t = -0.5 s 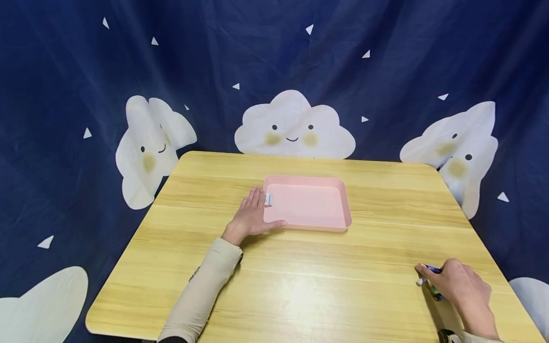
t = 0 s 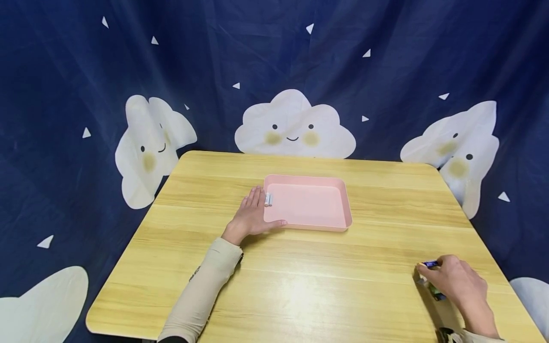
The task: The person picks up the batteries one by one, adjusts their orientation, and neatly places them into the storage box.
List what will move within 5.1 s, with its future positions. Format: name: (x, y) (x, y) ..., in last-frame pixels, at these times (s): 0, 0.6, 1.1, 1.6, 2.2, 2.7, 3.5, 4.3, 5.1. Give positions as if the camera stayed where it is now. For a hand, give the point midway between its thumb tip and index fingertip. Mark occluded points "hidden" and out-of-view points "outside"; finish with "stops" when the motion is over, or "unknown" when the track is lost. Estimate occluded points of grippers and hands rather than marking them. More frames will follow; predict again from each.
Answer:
blue and yellow battery: (429, 264) (409, 240) (386, 221) (359, 205) (326, 193) (303, 192) (285, 195) (278, 200) (274, 199)
right hand: (427, 274) (407, 243) (386, 222) (359, 207) (326, 196) (303, 193) (284, 196) (276, 203) (273, 202)

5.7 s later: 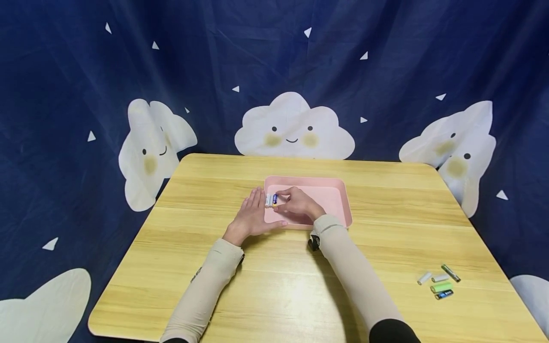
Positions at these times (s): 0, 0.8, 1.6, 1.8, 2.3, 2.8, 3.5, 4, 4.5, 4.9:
white battery: (425, 278) (425, 278) (425, 278) (425, 278) (425, 278) (425, 278) (426, 278) (423, 278) (422, 275) (411, 258)
right hand: (273, 203) (291, 193) (346, 201) (367, 207) (408, 236) (429, 265) (421, 278) (421, 284) (418, 280) (409, 261)

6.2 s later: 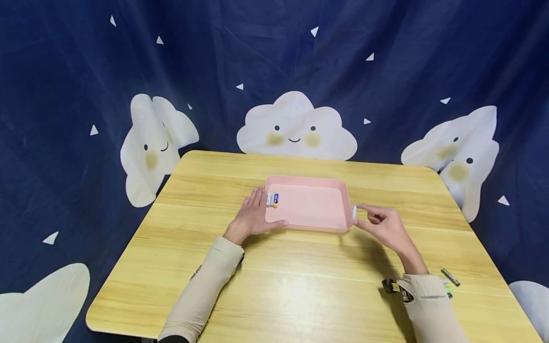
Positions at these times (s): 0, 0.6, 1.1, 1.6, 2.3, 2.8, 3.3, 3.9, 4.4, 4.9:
white battery: (354, 212) (327, 201) (307, 195) (296, 193) (284, 197) (281, 198) stops
right hand: (353, 215) (331, 210) (307, 197) (295, 194) (282, 199) (279, 202) (277, 204) (277, 204) (286, 199) (310, 195)

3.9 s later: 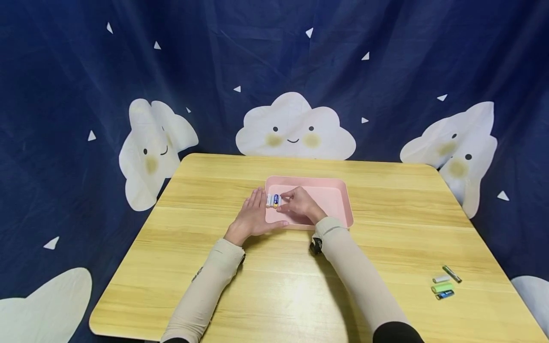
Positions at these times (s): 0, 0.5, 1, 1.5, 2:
right hand: (276, 205) (285, 200) (309, 195) (352, 201) (401, 223)

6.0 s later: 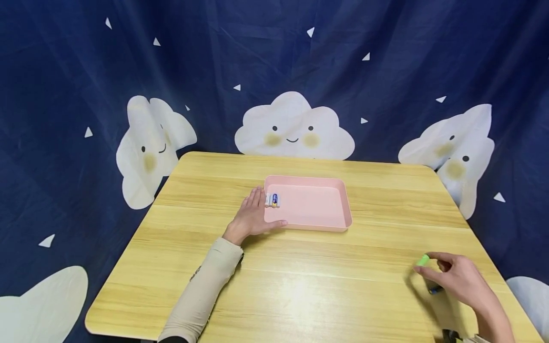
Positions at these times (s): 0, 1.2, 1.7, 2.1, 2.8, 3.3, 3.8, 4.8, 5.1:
light green battery: (422, 262) (362, 219) (339, 206) (320, 198) (297, 194) (288, 196) (285, 199) stops
right hand: (421, 263) (361, 220) (338, 207) (319, 199) (296, 195) (287, 197) (282, 201) stops

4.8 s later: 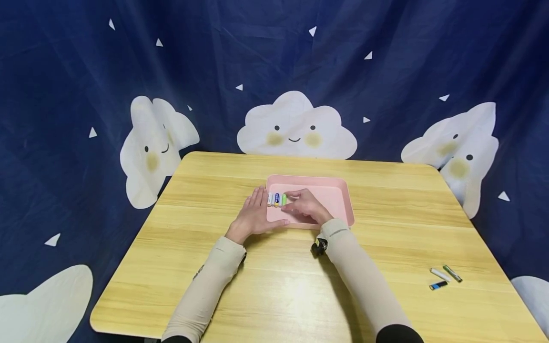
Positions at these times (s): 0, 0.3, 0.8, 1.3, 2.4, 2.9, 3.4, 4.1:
right hand: (281, 202) (281, 201) (283, 201) (290, 196) (381, 210) (424, 242) (435, 261) (449, 279)

